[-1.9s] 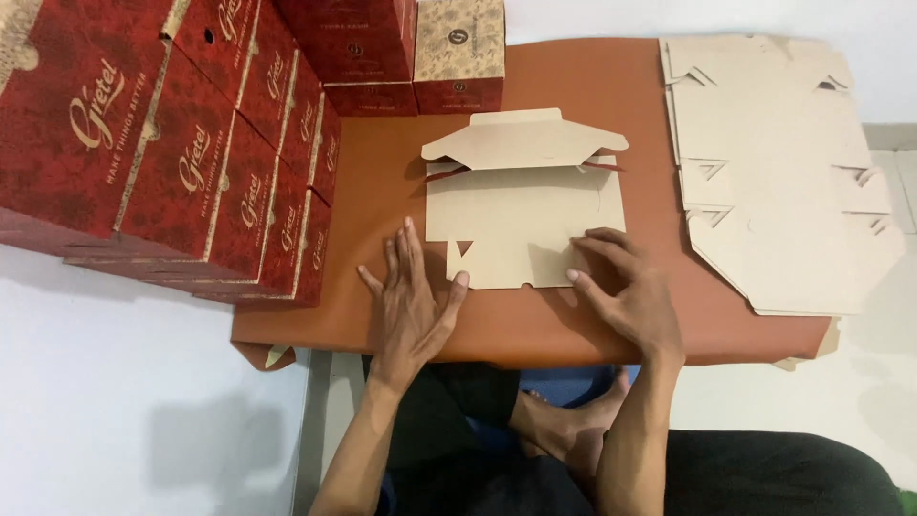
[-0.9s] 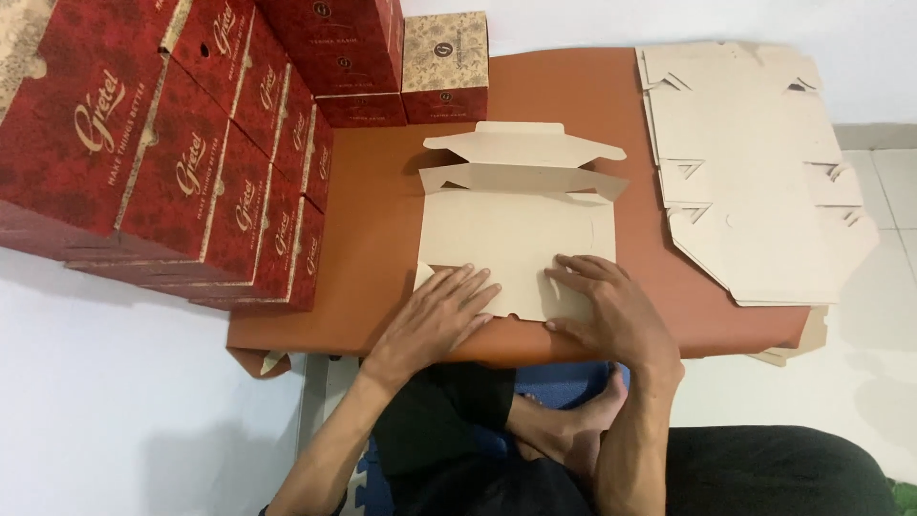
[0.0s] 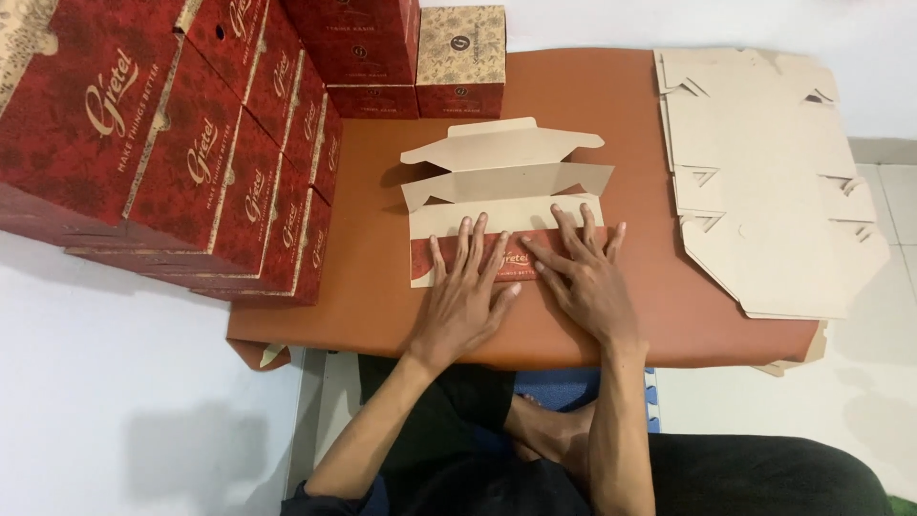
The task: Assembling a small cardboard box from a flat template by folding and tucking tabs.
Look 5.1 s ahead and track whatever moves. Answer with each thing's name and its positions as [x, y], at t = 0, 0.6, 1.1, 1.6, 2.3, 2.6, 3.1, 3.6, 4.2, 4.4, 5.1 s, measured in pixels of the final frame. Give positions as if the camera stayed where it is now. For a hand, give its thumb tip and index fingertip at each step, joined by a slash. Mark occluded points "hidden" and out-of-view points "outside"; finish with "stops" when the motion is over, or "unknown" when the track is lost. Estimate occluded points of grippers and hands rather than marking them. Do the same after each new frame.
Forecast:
red and tan cardboard box template: [507, 215] [507, 215] [505, 222] [511, 237] [518, 242] stops
left hand: [520, 288]/[506, 234] [530, 296]/[513, 237] [514, 288]/[511, 236] [517, 315]/[507, 279] [523, 334]/[518, 289] [523, 331]/[518, 289] [520, 332]/[526, 287] [453, 255]/[463, 227] [443, 211]/[445, 190] [468, 267]/[493, 238] [468, 254]/[475, 225]
right hand: [539, 265]/[520, 243] [525, 275]/[523, 245] [537, 290]/[544, 241] [590, 237]/[576, 201] [606, 214]/[599, 179] [585, 246]/[582, 200] [544, 266]/[548, 238] [570, 287]/[548, 254] [570, 286]/[540, 248] [570, 288]/[542, 249] [567, 300]/[521, 270]

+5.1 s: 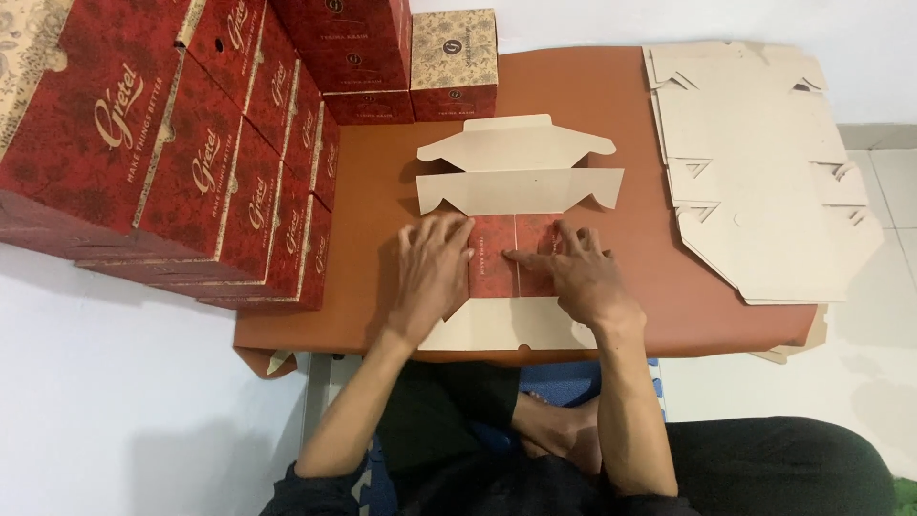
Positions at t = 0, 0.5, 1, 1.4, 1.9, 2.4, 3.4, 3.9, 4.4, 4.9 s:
red and tan cardboard box template: [516, 242] [516, 242] [515, 241] [510, 238] [529, 223] [552, 206] [564, 202] [566, 199] [560, 199] [557, 195]
left hand: [469, 254]/[474, 224] [475, 276]/[470, 234] [487, 316]/[474, 252] [439, 292]/[440, 254] [428, 272]/[422, 227] [513, 360]/[515, 299] [513, 241]/[507, 239] [527, 237]/[523, 233] [517, 254]/[522, 229] [510, 252]/[510, 238]
right hand: [569, 294]/[522, 267] [565, 303]/[554, 276] [577, 267]/[537, 244] [627, 170]/[633, 142] [646, 171]/[635, 152] [687, 206]/[704, 188] [551, 242]/[544, 235] [550, 245]/[541, 237] [548, 244]/[541, 234] [632, 264]/[602, 230]

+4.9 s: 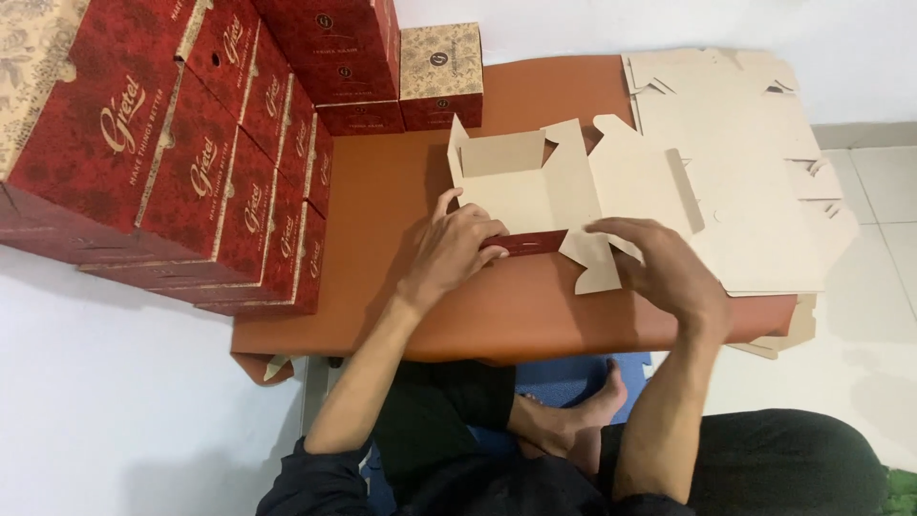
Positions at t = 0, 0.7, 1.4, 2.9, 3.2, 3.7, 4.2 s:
red and tan cardboard box template: [545, 198] [535, 194] [530, 193] [525, 189] [516, 191] [532, 249] [516, 233]
left hand: [501, 255]/[501, 241] [505, 247]/[516, 228] [504, 248]/[517, 220] [503, 251]/[512, 231] [507, 273]/[515, 241] [466, 270]/[509, 256] [494, 293]/[502, 291]
right hand: [619, 261]/[589, 230] [557, 237]/[559, 220] [554, 233]/[557, 226] [522, 243]/[524, 238] [526, 242]/[533, 246] [595, 243]/[586, 233] [559, 167]/[544, 159]

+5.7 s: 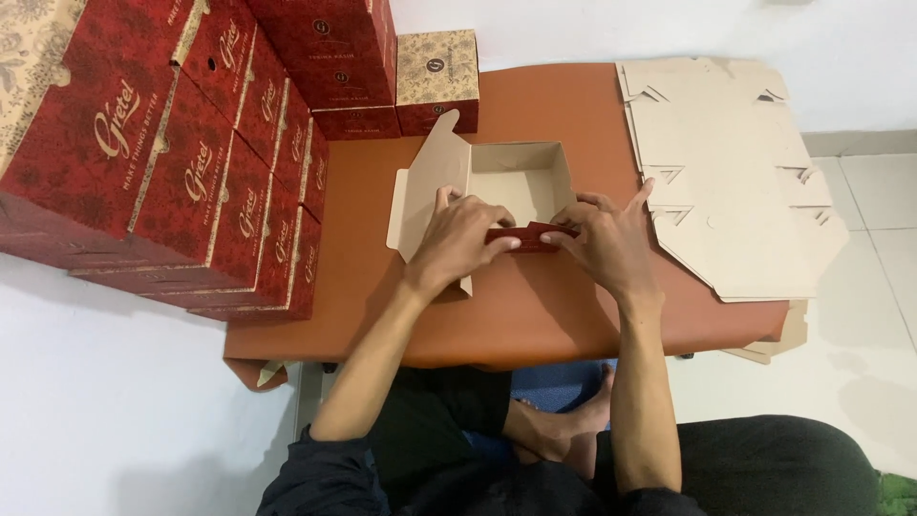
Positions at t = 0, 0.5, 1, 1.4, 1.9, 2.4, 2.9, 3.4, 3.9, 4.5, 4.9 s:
red and tan cardboard box template: [502, 195] [503, 197] [500, 196] [503, 196] [505, 196] [526, 245] [520, 242] [516, 224] [523, 241] stops
left hand: [508, 244]/[510, 230] [457, 263]/[485, 264] [488, 232]/[487, 226] [497, 243]/[499, 233] [502, 244]/[500, 239] [472, 267]/[470, 272] [426, 204]/[396, 192] [444, 200]/[443, 179] [466, 246]/[472, 191] [464, 268]/[469, 211] [468, 290]/[472, 217]
right hand: [547, 236]/[554, 232] [541, 240]/[552, 235] [541, 241]/[548, 236] [540, 241]/[549, 236] [538, 244]/[548, 236] [588, 199]/[594, 159] [568, 157]/[571, 135] [581, 169]/[591, 120] [585, 230]/[563, 172] [572, 255]/[562, 201] [568, 278]/[550, 223]

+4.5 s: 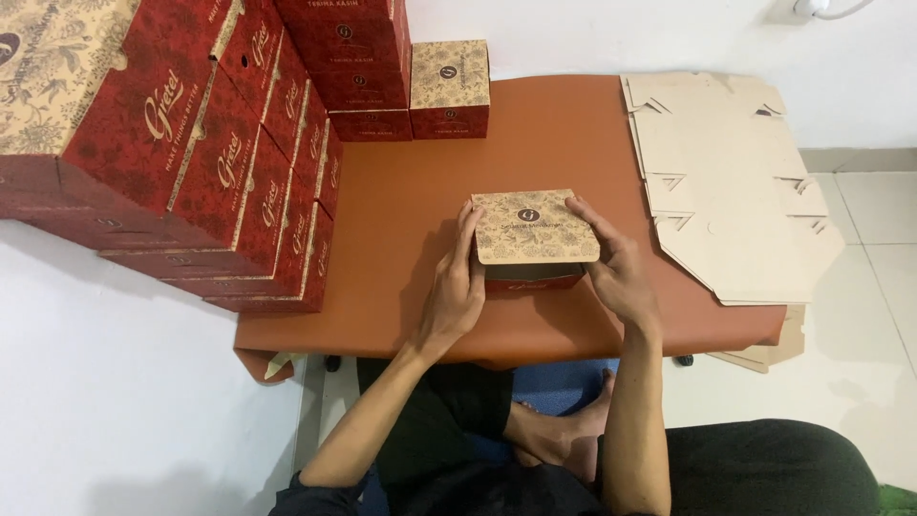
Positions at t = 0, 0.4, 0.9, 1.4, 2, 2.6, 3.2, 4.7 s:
red and tan cardboard box template: [533, 238] [533, 237] [528, 237] [528, 238] [520, 229] [502, 219] [496, 217] [499, 209]
left hand: [475, 264]/[482, 208] [479, 283]/[484, 214] [495, 274]/[512, 257] [490, 272]/[508, 257] [475, 254]/[493, 241] [508, 265]/[514, 258] [524, 279]/[534, 271] [506, 267]/[463, 228]
right hand: [579, 254]/[570, 202] [575, 273]/[559, 221] [553, 277]/[544, 252] [587, 246]/[559, 227] [557, 294]/[556, 239] [523, 279]/[525, 246] [530, 276]/[522, 234] [494, 287]/[542, 206]

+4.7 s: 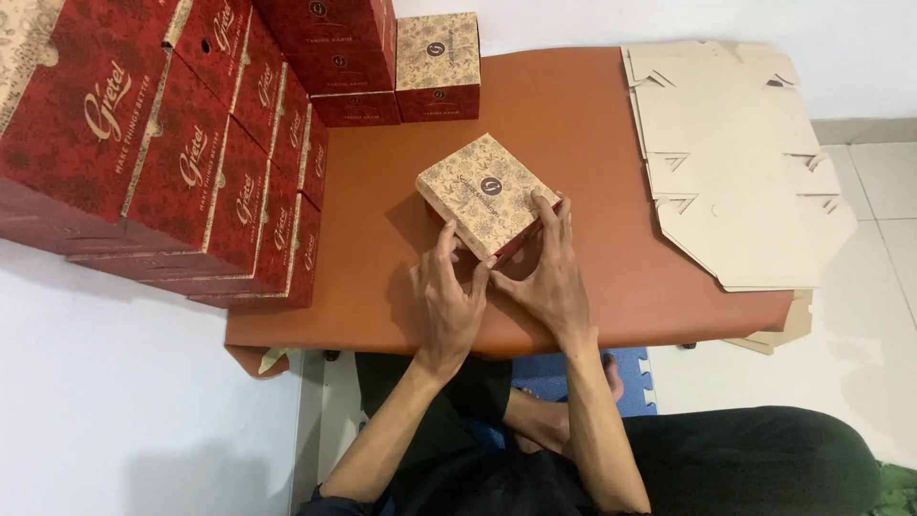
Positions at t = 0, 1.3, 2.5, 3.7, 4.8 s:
left hand: [494, 260]/[448, 221] [512, 255]/[451, 198] [480, 254]/[471, 250] [430, 225]/[443, 211] [440, 238]/[438, 223]
right hand: [484, 280]/[531, 194] [506, 266]/[537, 194] [480, 283]/[509, 199] [517, 243]/[499, 222] [516, 253]/[532, 194]

